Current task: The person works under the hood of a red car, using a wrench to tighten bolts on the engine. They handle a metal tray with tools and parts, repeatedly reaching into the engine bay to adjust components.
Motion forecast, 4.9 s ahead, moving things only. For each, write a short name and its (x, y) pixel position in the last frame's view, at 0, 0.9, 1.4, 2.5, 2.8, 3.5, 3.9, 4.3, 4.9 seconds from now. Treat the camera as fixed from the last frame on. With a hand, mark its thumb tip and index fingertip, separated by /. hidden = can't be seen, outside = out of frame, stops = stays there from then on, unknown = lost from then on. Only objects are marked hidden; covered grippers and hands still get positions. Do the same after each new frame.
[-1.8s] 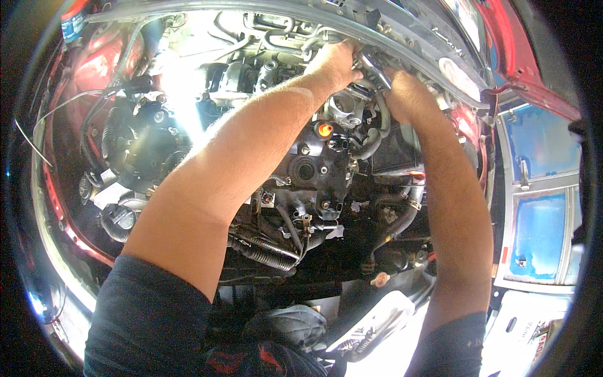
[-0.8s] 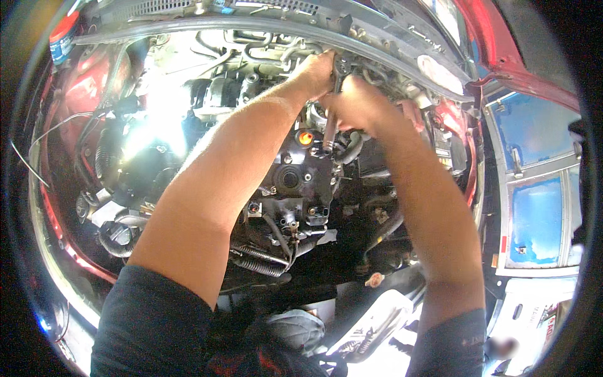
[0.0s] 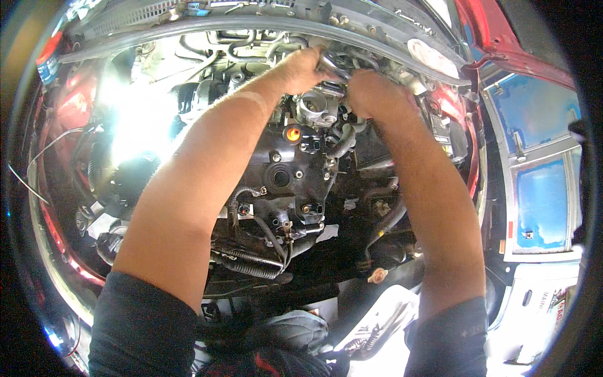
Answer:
chrome ratchet wrench with extension: (342, 74) (322, 85) (310, 79) (341, 69) (330, 67) (337, 78) (338, 81) (332, 82) (332, 82)
left hand: (326, 76)/(324, 54) (329, 48)/(335, 54) (326, 52)/(332, 56) (324, 41)/(325, 49) (330, 47)/(330, 50) (330, 54)/(328, 49) (339, 52)/(334, 59) (344, 51)/(330, 64) (342, 47)/(333, 59)
right hand: (344, 100)/(353, 97) (315, 119)/(324, 113) (303, 125)/(318, 125) (350, 92)/(352, 87) (337, 100)/(342, 91) (335, 88)/(341, 91) (343, 90)/(333, 99) (335, 92)/(331, 100) (332, 95)/(327, 102)

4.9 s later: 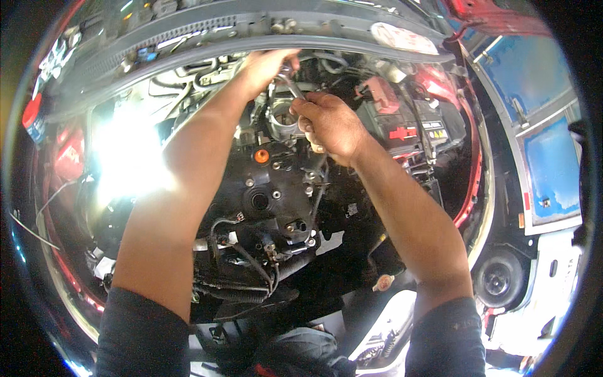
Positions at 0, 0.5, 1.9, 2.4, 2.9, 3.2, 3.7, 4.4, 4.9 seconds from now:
chrome ratchet wrench with extension: (295, 91) (333, 94) (329, 76) (334, 78) stops
left hand: (299, 52)/(295, 66) (313, 84)/(313, 71) (304, 90)/(294, 78) (309, 88)/(301, 79) (305, 83)/(294, 79) (308, 85)/(297, 70) (312, 84)/(302, 71) (307, 87)/(300, 56) (308, 87)/(296, 49)
right hand: (294, 106)/(292, 114) (340, 111)/(337, 121) (342, 91)/(345, 86) (342, 93)/(345, 87) stops

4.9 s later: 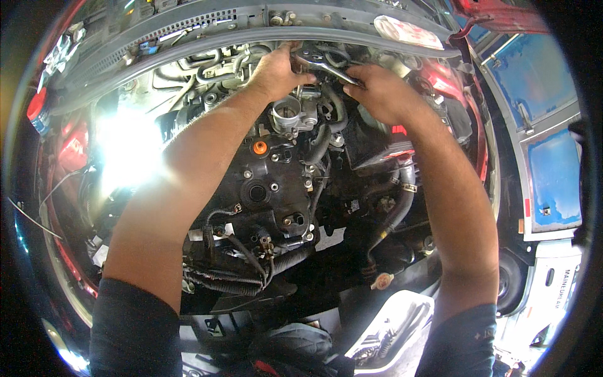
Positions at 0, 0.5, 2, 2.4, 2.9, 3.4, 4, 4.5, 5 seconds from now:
chrome ratchet wrench with extension: (336, 72) (342, 72) (338, 73) (337, 72) (339, 73) (334, 77) (314, 70) (324, 88) (315, 81)
left hand: (310, 80)/(299, 42) (309, 80)/(298, 48) (306, 79)/(298, 62) (308, 78)/(299, 57) (317, 79)/(308, 62) (308, 38)/(316, 54) (308, 54)/(305, 49) (310, 49)/(307, 52) (316, 37)/(317, 53)
right hand: (348, 88)/(351, 79) (352, 88)/(354, 81) (349, 89)/(351, 81) (348, 88)/(350, 81) (350, 89)/(353, 81) (345, 101)/(353, 106) (319, 125)/(322, 117) (323, 89)/(323, 100) (307, 86)/(309, 97)

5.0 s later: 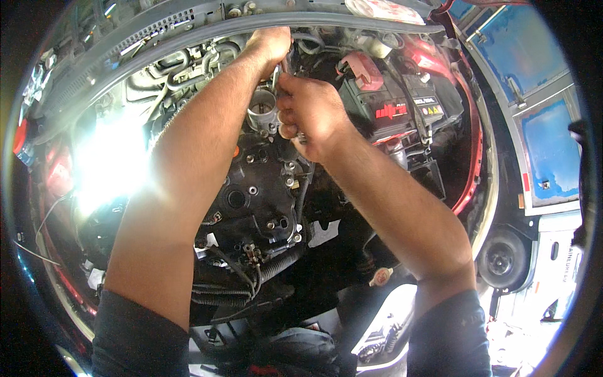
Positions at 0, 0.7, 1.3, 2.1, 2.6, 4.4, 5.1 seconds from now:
chrome ratchet wrench with extension: (286, 72) (302, 71) (305, 72) (279, 72) (286, 52) (326, 100) (313, 91)
left hand: (285, 26)/(289, 42) (279, 35)/(279, 41) (295, 38)/(294, 48) (267, 39)/(270, 41) (249, 34)/(254, 39) (306, 66)/(311, 75) (280, 53)/(292, 65)
right hand: (275, 79)/(277, 90) (310, 80)/(313, 97) (311, 81)/(315, 99) (280, 87)/(293, 91) (303, 59)/(305, 50) (331, 113)/(342, 115) (324, 107)/(336, 114)

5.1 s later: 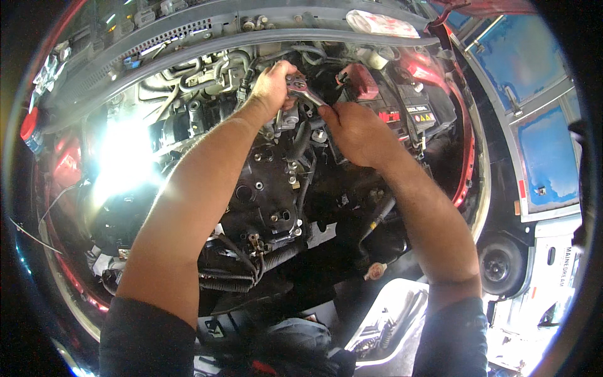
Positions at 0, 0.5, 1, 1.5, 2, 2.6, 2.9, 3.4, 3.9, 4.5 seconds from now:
chrome ratchet wrench with extension: (315, 99) (321, 98) (326, 97) (456, 229) (463, 272) (457, 256) (429, 288) (429, 308) (407, 309) (393, 305)
curved black rubber hose: (304, 129) (304, 129) (304, 129) (304, 129) (275, 112) (310, 127) (284, 108) (268, 119) (269, 121) (239, 129)
left hand: (286, 63)/(297, 75) (288, 70)/(296, 84) (299, 68)/(303, 83) (299, 88)/(302, 77) (286, 86)/(301, 73) (300, 136)/(289, 121) (256, 108)/(262, 97) (237, 113)/(243, 101) (241, 116)/(241, 105) (206, 114)/(207, 111)
right hand: (324, 113)/(335, 119) (328, 114)/(337, 111) (332, 110)/(340, 103) (463, 246)/(466, 226) (476, 292)/(478, 275) (470, 288)/(472, 264) (431, 322)/(439, 290) (424, 345)/(438, 318) (389, 340)/(398, 326) (374, 335)/(373, 320)

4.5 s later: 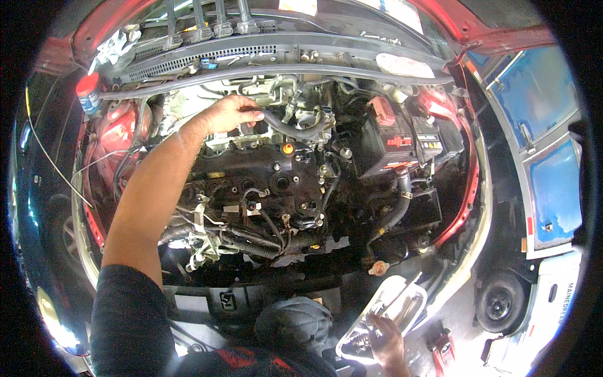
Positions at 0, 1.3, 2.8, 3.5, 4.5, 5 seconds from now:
curved black rubber hose: (291, 132) (306, 134) (302, 132) (319, 134) (309, 131) (315, 128)
left hand: (262, 119)/(261, 117) (279, 122)/(273, 112) (284, 128)/(266, 129) (297, 150)/(300, 139) (275, 125)/(271, 119) (285, 130)/(274, 121)
right hand: (371, 331)/(372, 316) (317, 141)/(319, 139) (322, 136)/(323, 144) (318, 138)/(320, 141) (316, 145)/(320, 140) (321, 141)/(326, 139)

